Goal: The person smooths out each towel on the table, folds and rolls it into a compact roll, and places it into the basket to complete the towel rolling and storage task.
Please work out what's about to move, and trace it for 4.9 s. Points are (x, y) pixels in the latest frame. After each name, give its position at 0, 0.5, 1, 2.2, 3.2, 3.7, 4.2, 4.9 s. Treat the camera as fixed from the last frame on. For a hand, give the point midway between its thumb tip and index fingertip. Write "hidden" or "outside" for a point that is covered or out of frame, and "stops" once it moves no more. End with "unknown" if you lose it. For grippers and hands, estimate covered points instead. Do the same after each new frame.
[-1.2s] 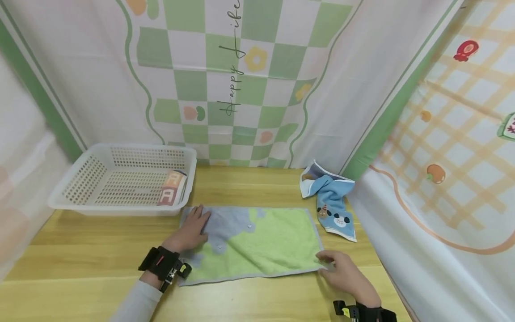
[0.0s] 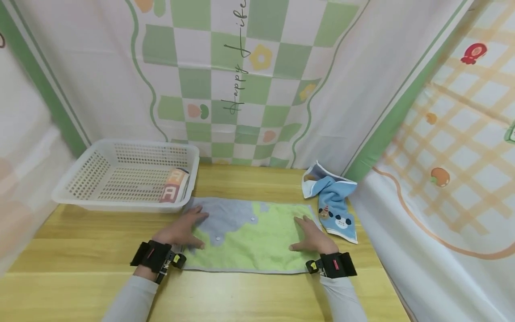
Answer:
green and grey towel: (248, 235) (251, 236) (251, 237) (259, 241) (262, 231) (260, 232) (260, 235) (260, 237)
left hand: (215, 229) (222, 206) (217, 204) (228, 199) (211, 232) (207, 243) (204, 249) (202, 254)
right hand: (301, 234) (304, 207) (304, 209) (323, 212) (334, 229) (330, 248) (334, 254) (331, 262)

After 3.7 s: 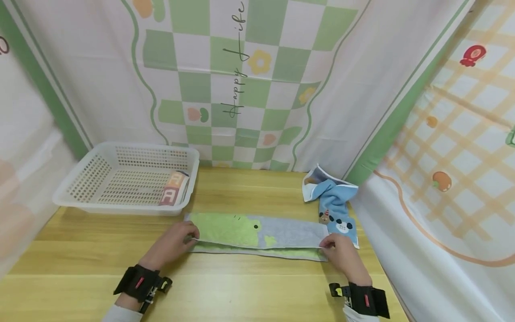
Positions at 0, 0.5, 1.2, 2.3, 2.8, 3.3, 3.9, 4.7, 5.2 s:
green and grey towel: (259, 235) (258, 238) (259, 241) (256, 223) (258, 219) (258, 220) (259, 220) stops
left hand: (205, 245) (202, 252) (200, 257) (221, 219) (242, 226) (255, 233) (254, 230) (249, 230) (246, 227)
right hand: (330, 253) (334, 258) (331, 267) (301, 226) (328, 230) (331, 241) (331, 241) (337, 236) (335, 218)

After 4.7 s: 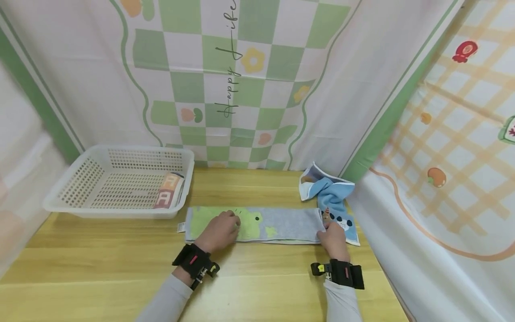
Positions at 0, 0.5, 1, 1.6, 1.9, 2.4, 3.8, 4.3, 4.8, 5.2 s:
green and grey towel: (256, 224) (258, 224) (258, 222) (256, 220) (246, 219) (241, 210) (220, 222) (220, 223) (223, 222) (229, 216)
left hand: (246, 231) (243, 227) (248, 225) (259, 201) (260, 201) (247, 209) (191, 220) (192, 226) (224, 226) (235, 223)
right hand: (334, 234) (331, 217) (314, 198) (280, 189) (256, 198) (243, 210) (249, 229) (250, 232) (250, 235) (248, 243)

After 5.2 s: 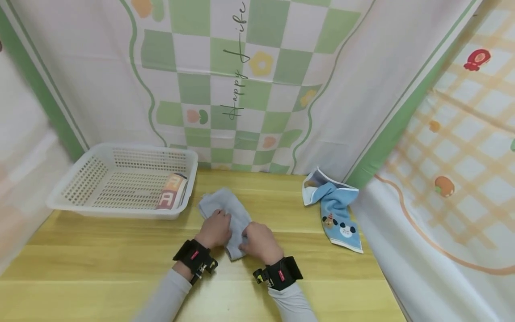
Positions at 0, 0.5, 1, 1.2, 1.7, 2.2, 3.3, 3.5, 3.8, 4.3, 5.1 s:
green and grey towel: (232, 219) (236, 218) (240, 215) (242, 218) (240, 216) (243, 217) (243, 222) (243, 222) (243, 222) (246, 231) (243, 230)
left hand: (237, 226) (241, 219) (242, 240) (239, 238) (236, 236) (239, 237) (243, 229) (244, 227) (246, 222) (252, 230) (250, 234)
right hand: (250, 247) (255, 244) (251, 241) (249, 241) (251, 241) (249, 232) (256, 222) (257, 222) (257, 226) (257, 225) (252, 236)

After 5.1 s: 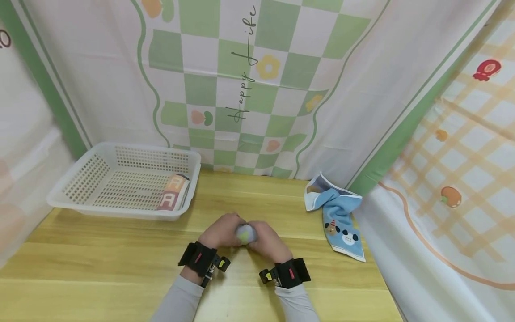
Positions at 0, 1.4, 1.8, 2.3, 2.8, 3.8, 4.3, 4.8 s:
green and grey towel: (245, 234) (227, 214) (195, 186) (169, 169) (150, 173) (162, 187) (152, 191) (152, 191)
left hand: (252, 238) (232, 226) (201, 195) (173, 175) (155, 172) (181, 181) (223, 195) (233, 214)
right hand: (254, 240) (232, 221) (203, 191) (184, 167) (191, 186) (193, 190) (259, 198) (339, 228)

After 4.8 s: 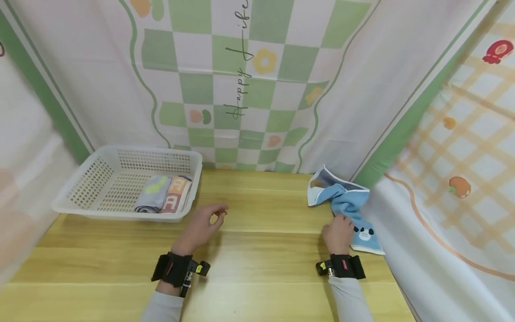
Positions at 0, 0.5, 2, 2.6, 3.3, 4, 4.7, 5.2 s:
blue cartoon towel: (345, 205) hidden (274, 232) (261, 240) (255, 249) (259, 243) (273, 194) (265, 228)
left hand: (235, 214) (231, 218) (265, 246) (274, 234) (261, 229) (246, 234) (223, 167) (216, 236)

